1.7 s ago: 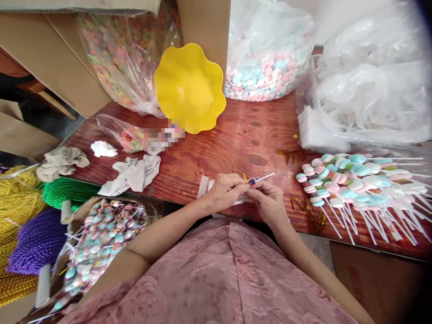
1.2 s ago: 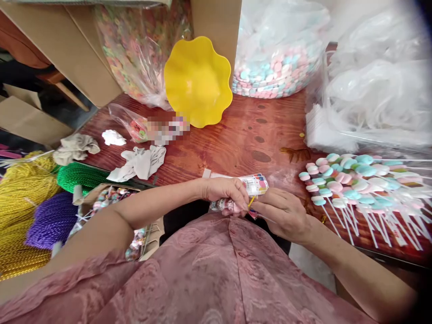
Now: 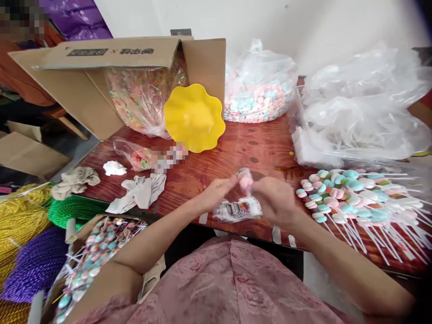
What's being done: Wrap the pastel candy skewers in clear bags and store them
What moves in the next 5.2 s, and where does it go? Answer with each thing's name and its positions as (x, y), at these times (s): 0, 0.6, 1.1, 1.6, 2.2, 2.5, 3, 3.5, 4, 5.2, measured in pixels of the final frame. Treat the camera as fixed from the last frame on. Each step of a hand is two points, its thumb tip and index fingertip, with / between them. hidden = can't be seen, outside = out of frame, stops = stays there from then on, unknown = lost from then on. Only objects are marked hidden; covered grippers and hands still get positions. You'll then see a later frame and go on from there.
wrapped pastel candy skewer: (245, 181) (221, 207) (75, 319) hidden hidden hidden hidden hidden hidden hidden
pastel candy skewer: hidden hidden hidden hidden hidden (361, 178) (339, 182) (281, 203) (268, 209) (260, 214)
left hand: (244, 187)/(243, 199) (221, 218)/(225, 213) (107, 307)/(107, 306) (236, 228)/(233, 222) (241, 209)/(247, 211) (240, 206)/(241, 210) (241, 203)/(238, 208) (239, 203)/(235, 206) (239, 202)/(235, 205) (239, 209)/(238, 211)
right hand: (254, 194)/(248, 197) (223, 207)/(223, 208) (220, 232)/(215, 224) unknown

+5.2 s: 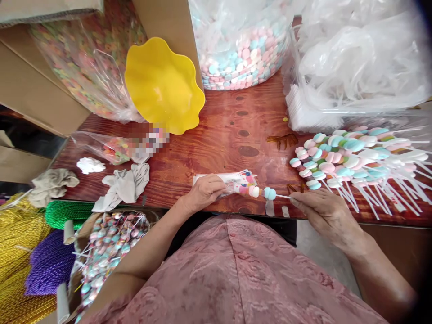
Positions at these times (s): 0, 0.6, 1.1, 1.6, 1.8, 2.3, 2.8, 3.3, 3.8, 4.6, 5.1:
pastel candy skewer: (250, 192) (245, 191) (241, 186) (238, 192) (236, 192) (231, 191) (236, 191) (234, 186) (229, 197) (226, 192) (229, 190)
clear printed candy bag: (227, 188) (227, 189) (226, 185) (228, 194) (229, 194) (225, 193) (228, 194) (226, 188) (223, 199) (219, 195) (223, 192)
left hand: (228, 190)/(228, 192) (240, 194)/(235, 187) (239, 193)/(226, 180) (250, 207)/(236, 196) (254, 213)/(246, 197) (239, 209)/(239, 189) (240, 202)/(239, 188) (221, 190)/(221, 189) (240, 210)/(237, 200) (234, 204)/(225, 198) (238, 206)/(229, 198)
right hand: (296, 203)/(288, 202) (289, 203)/(280, 201) (289, 198)/(287, 207) (282, 196)/(272, 197) (273, 187)/(262, 187) (263, 186)/(257, 188) (261, 184)/(264, 192) (267, 185)/(269, 188) (254, 191)/(256, 199) (250, 187)/(244, 188) (257, 182)/(255, 189)

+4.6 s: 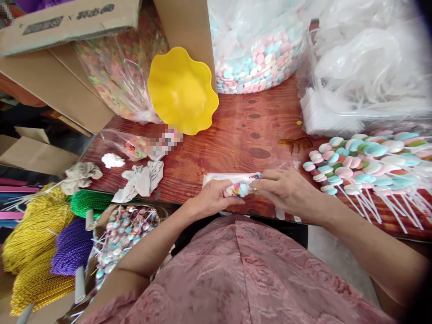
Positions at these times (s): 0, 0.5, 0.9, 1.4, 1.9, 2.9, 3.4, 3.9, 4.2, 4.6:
left hand: (243, 203)/(235, 197) (247, 205)/(239, 197) (246, 199)/(234, 189) (247, 204)/(234, 193) (255, 213)/(247, 203) (245, 209)/(235, 204) (249, 208)/(247, 201) (253, 209)/(250, 200) (249, 213)/(239, 200) (252, 209)/(252, 193)
right hand: (260, 187)/(254, 188) (267, 183)/(265, 190) (268, 188)/(262, 192) (260, 193)/(257, 199) (264, 199)/(262, 204) (265, 185)/(264, 189) (262, 190)/(260, 195) (251, 192)/(255, 200) (251, 175)/(245, 178) (257, 182)/(256, 188)

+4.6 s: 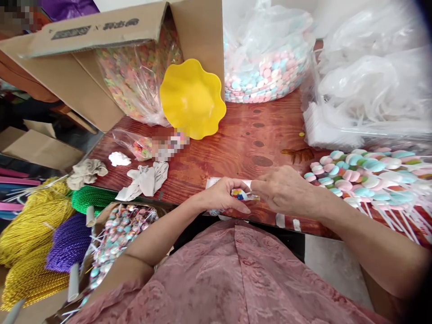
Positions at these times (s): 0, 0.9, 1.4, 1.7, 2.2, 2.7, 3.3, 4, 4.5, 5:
pastel candy skewer: (237, 194) (241, 193) (242, 190) (245, 194) (246, 179) (237, 186) (236, 187) (239, 201) (234, 210) (240, 206)
clear printed candy bag: (236, 194) (241, 193) (242, 190) (245, 194) (246, 181) (236, 188) (236, 189) (238, 203) (233, 211) (238, 208)
left hand: (255, 215)/(255, 198) (240, 189)/(243, 192) (234, 190)/(248, 192) (244, 187)/(254, 177) (247, 168)/(238, 154) (245, 182)/(248, 180) (239, 173)/(242, 180) (251, 184)/(252, 188) (261, 204)/(257, 209) (263, 196)/(256, 200)
right hand: (260, 188)/(260, 194) (256, 187)/(255, 192) (258, 191)/(244, 187) (250, 188)/(241, 186) (248, 181)/(249, 162) (250, 169)/(240, 172) (240, 178)/(241, 185) (258, 176)/(257, 168) (267, 198)/(250, 197) (265, 188)/(263, 194)

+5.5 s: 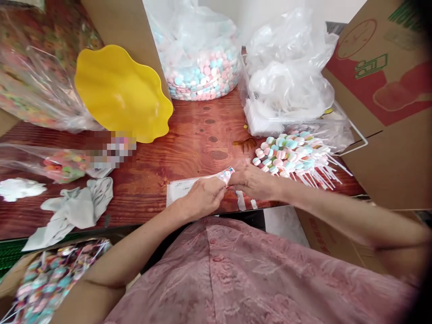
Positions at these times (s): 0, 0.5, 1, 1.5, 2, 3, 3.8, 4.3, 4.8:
pastel candy skewer: (215, 193) (210, 196) (193, 195) (201, 188) (197, 192) (194, 191) (187, 223) (206, 170) (162, 238)
clear printed candy bag: (213, 194) (210, 197) (193, 197) (200, 190) (196, 194) (194, 191) (186, 224) (206, 170) (163, 240)
gold twist tie: hidden hidden (249, 153) (229, 155) (214, 179) (195, 175) (209, 222) (209, 164) (154, 208)
left hand: (225, 191)/(223, 197) (223, 184)/(221, 187) (203, 179)/(204, 181) (210, 172)/(213, 174) (208, 176)/(207, 181) (199, 180)/(201, 187) (205, 225)/(207, 222) (209, 198)/(208, 203) (151, 214)/(163, 197)
right hand: (232, 186)/(231, 188) (257, 183)/(253, 185) (251, 153)/(247, 154) (238, 148)/(237, 147) (218, 180)/(216, 181) (200, 183)/(205, 182) (212, 218)/(209, 221) (210, 171)/(212, 179) (162, 212)/(161, 211)

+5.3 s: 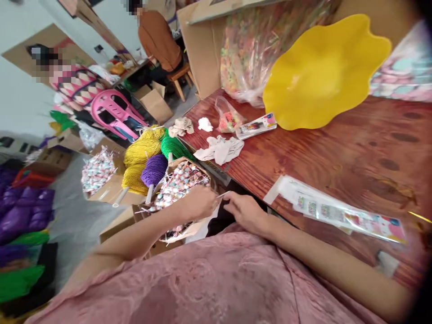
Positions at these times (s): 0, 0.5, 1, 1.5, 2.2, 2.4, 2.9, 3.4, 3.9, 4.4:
pastel candy skewer: hidden hidden outside hidden (431, 242) (417, 240) (404, 239) (392, 231) (381, 232) (370, 234)
clear printed candy bag: (348, 217) (350, 206) (346, 211) (331, 202) (343, 203) (340, 202) (337, 206) (346, 205) (341, 215) (339, 221)
left hand: (206, 205)/(207, 205) (328, 221)/(323, 221) (346, 219)/(337, 223) (337, 207)/(330, 211) (342, 204)/(328, 205) (341, 206)/(328, 208) (340, 210)/(332, 212) (350, 212)/(367, 204) (361, 251)/(369, 239) (346, 251)/(356, 241)
right hand: (229, 204)/(225, 204) (420, 248)/(399, 234) unknown

